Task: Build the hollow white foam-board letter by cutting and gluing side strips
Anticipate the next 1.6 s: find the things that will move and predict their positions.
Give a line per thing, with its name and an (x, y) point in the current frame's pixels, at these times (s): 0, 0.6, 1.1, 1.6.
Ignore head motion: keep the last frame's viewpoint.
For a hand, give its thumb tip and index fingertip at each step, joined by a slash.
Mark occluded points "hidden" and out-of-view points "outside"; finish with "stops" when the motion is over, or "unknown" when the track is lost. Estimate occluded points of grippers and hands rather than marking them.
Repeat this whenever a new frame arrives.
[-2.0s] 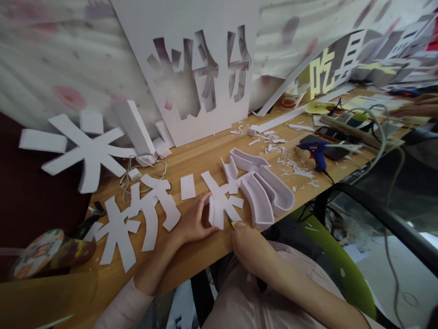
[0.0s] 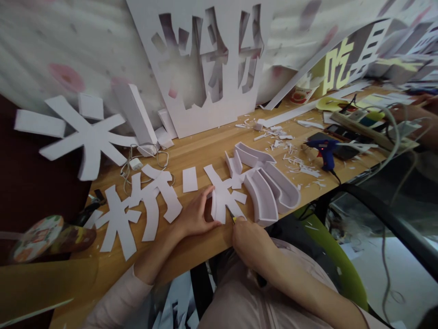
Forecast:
yellow utility knife: (235, 219) (237, 217) (237, 221) (244, 236)
right hand: (240, 237)/(238, 239) (243, 229)/(242, 232) (245, 233)/(243, 234) (248, 241)/(246, 244)

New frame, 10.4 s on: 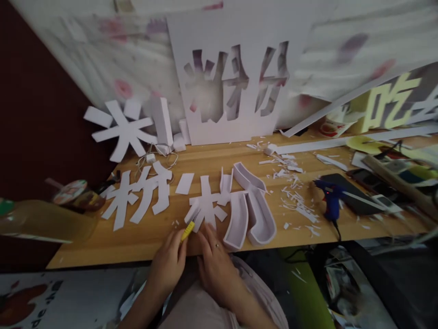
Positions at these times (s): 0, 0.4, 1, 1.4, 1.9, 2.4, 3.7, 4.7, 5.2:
yellow utility knife: (188, 231) (190, 240) (193, 241) (196, 239) (198, 236) (195, 237) (196, 240) stops
left hand: (185, 238)/(188, 231) (184, 247)/(188, 241) (187, 250)/(190, 242) (192, 249)/(193, 242) stops
right hand: (208, 256)/(198, 232) (208, 264)/(200, 239) (211, 263)/(200, 240) stops

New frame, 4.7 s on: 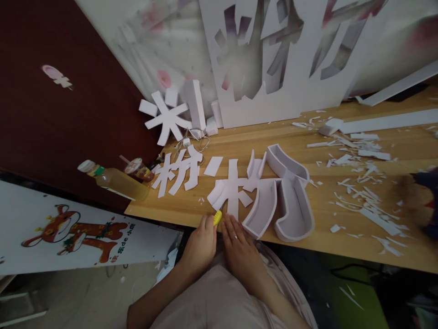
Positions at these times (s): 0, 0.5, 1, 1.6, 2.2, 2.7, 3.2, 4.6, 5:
yellow utility knife: (217, 218) (216, 219) (219, 219) (219, 218) (219, 219) (221, 217) (197, 219) (184, 190) (184, 190)
small rectangular white foam strip: (213, 166) (213, 166) (213, 166) (213, 166) (213, 166) (213, 166) (213, 166) (215, 168) (216, 199)
left hand: (213, 226)/(215, 220) (212, 227)/(215, 221) (215, 226)/(220, 222) (211, 230)/(215, 220) (211, 230)/(217, 221) (212, 231)/(220, 221) (192, 222)/(200, 222) (215, 168)/(209, 165) (210, 194)/(212, 186)
right hand: (232, 242)/(221, 222) (232, 242)/(221, 222) (233, 243)/(221, 222) (232, 242)/(221, 222) (229, 241)/(221, 222) (233, 242)/(222, 222) (232, 243)/(224, 223) (232, 242)/(222, 223) (233, 248)/(222, 235)

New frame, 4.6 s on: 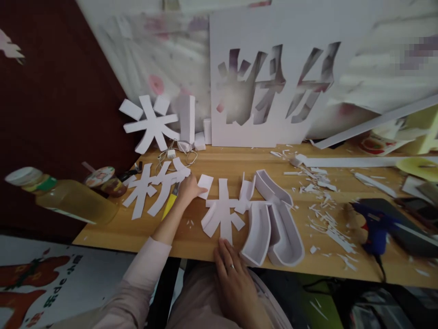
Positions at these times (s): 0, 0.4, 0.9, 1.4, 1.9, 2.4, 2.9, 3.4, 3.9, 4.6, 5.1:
yellow utility knife: (170, 203) (170, 203) (170, 203) (170, 203) (170, 203) (170, 203) (170, 203) (170, 203) (174, 201) (297, 255) (333, 253)
small rectangular white foam strip: (204, 186) (216, 226) (212, 231) (216, 232) (221, 243) (219, 245) (216, 235) (137, 243) (128, 245) (253, 239) (214, 195)
left hand: (205, 187)/(198, 183) (213, 222)/(213, 211) (213, 245)/(210, 231) (216, 244)/(216, 231) (221, 249)/(222, 234) (220, 249)/(223, 253) (213, 249)/(216, 253) (130, 257)/(133, 247) (133, 247)/(122, 239) (249, 244)/(251, 213) (226, 187)/(219, 189)
right hand: (226, 273)/(214, 250) (230, 282)/(217, 266) (227, 281)/(219, 277) (226, 281)/(221, 281) (232, 285)/(223, 281) (233, 284)/(225, 278) (233, 287)/(225, 281) (181, 215)/(185, 205) (171, 214)/(180, 196) (283, 249)/(278, 257) (315, 241)/(316, 242)

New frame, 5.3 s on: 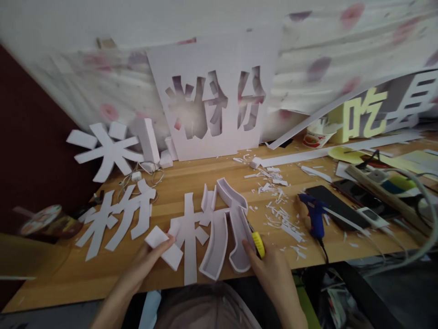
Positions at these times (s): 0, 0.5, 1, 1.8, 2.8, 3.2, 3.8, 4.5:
yellow utility knife: (257, 243) (259, 243) (261, 243) (313, 276) (280, 250) (270, 236) (264, 237) (256, 237)
small rectangular white foam strip: (164, 248) (169, 247) (166, 248) (284, 236) (263, 223) (249, 213) (242, 214) (235, 215)
left hand: (172, 236)/(170, 235) (176, 241)/(178, 242) (174, 242)/(176, 239) (200, 226)/(209, 220) (206, 222)/(201, 215) (209, 223)/(202, 216) (215, 221)/(202, 219) (209, 222)/(205, 214)
right hand: (247, 240)/(251, 246) (247, 240)/(250, 250) (248, 242)/(255, 251) (285, 250)/(287, 255) (272, 230)/(268, 233) (257, 215)/(258, 229) unknown

